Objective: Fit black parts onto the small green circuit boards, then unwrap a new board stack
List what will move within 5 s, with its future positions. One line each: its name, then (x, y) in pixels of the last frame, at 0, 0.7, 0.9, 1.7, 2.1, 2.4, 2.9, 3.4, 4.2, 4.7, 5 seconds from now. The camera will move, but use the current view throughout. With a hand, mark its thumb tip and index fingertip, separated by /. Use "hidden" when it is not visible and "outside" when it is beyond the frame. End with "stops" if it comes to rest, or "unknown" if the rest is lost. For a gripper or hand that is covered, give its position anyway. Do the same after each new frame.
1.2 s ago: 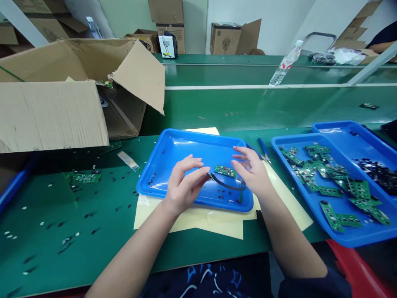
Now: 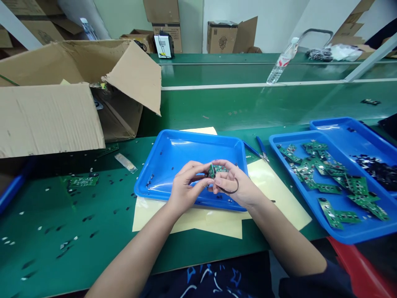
small green circuit board: (212, 172) (208, 190) (206, 188) (213, 177) (213, 175) (212, 173) (212, 176) (209, 170) (222, 171) hidden hidden
thin black strip: (231, 191) (222, 170) (217, 173) (225, 189) (227, 188) (224, 188) (228, 193) (221, 142) (229, 133) (309, 125) (212, 148)
left hand: (212, 182)/(214, 166) (212, 186)/(218, 185) (209, 184)/(215, 184) (208, 181)/(217, 173) (203, 178)/(213, 171) (205, 178)/(211, 168) (212, 184)/(219, 170) (209, 179)/(213, 164) (217, 182)/(221, 163) (213, 178)/(217, 167) (210, 176)/(212, 165)
right hand: (214, 179)/(212, 169) (225, 175)/(222, 167) (223, 176)/(215, 169) (253, 153)/(241, 143) (216, 178)/(220, 188) (215, 179)/(220, 185) (217, 180)/(223, 187) (229, 170)/(226, 153) (235, 166)/(235, 135) (287, 156)/(307, 134) (226, 174)/(220, 151)

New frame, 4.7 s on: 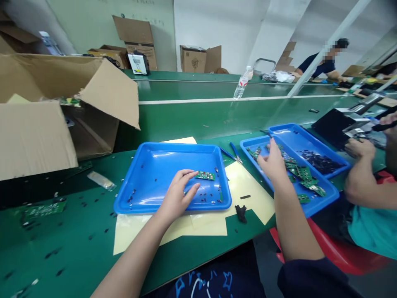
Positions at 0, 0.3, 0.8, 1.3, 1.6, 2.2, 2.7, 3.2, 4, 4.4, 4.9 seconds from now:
small green circuit board: (205, 175) (203, 176) (180, 176) (178, 183) (180, 185) (186, 187) (188, 196) (190, 198) (190, 198) (188, 180) (192, 184)
thin black strip: (265, 132) (193, 158) (187, 153) (192, 178) (207, 165) (210, 172) (196, 184) (196, 184) (199, 181) (199, 165) (202, 172)
left hand: (197, 185)/(199, 174) (193, 183)/(195, 173) (178, 172)/(184, 171) (194, 184)/(185, 191) (196, 186)/(188, 192) (194, 181)/(199, 175) (194, 186)/(198, 196) (196, 186)/(198, 199) (197, 184)/(198, 202) (192, 181)/(198, 176) (197, 189)/(200, 172)
right hand: (255, 158)/(266, 139) (208, 180)/(201, 159) (194, 176)/(193, 158) (199, 182)/(192, 184) (203, 175)/(199, 167) (210, 170)/(211, 172) (199, 188)/(202, 192) (199, 186)/(202, 190) (202, 179)/(201, 182) (206, 173)/(206, 168) (201, 179)/(202, 181)

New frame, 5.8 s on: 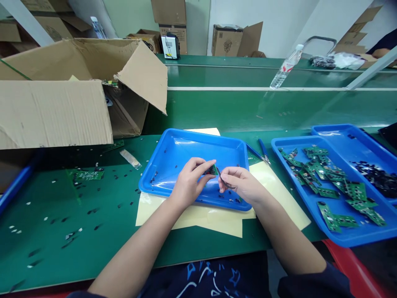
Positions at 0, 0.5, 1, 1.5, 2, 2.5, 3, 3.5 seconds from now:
small green circuit board: (213, 170) (215, 179) (216, 181) (214, 174) (211, 170) (214, 171) (216, 173) (215, 184)
thin black strip: (220, 174) (219, 170) (223, 168) (228, 165) (225, 164) (223, 174) (223, 181) (232, 151)
left hand: (211, 174)/(217, 162) (219, 181)/(222, 167) (222, 183)/(222, 175) (217, 182)/(220, 170) (213, 175)/(216, 165) (210, 174)/(217, 167) (217, 181)/(220, 169) (224, 181)/(220, 175)
right hand: (220, 176)/(224, 184) (220, 174)/(221, 173) (226, 169)/(224, 169) (229, 169)/(229, 170) (226, 174)/(221, 166) (224, 175)/(226, 180) (220, 176)/(225, 183) (228, 170)/(231, 158)

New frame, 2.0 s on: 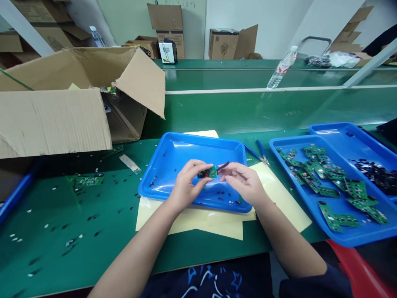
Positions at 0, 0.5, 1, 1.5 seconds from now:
small green circuit board: (209, 173) (213, 174) (214, 176) (213, 187)
thin black strip: (223, 166) (221, 177) (221, 184) (229, 153)
left hand: (211, 178)/(214, 167) (208, 177)/(215, 170) (215, 183)/(219, 171) (221, 184)/(218, 178)
right hand: (224, 177)/(219, 169) (222, 178)/(225, 182) (218, 179)/(224, 186) (226, 173)/(228, 161)

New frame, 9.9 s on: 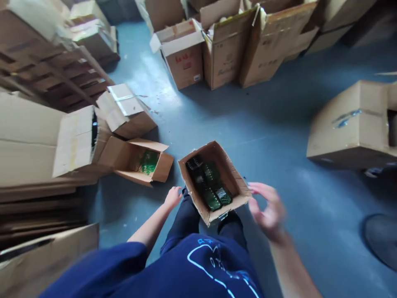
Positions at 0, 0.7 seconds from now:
left hand: (182, 194)/(180, 190) (206, 179)/(205, 177)
right hand: (242, 199)/(243, 189) (218, 198)/(223, 191)

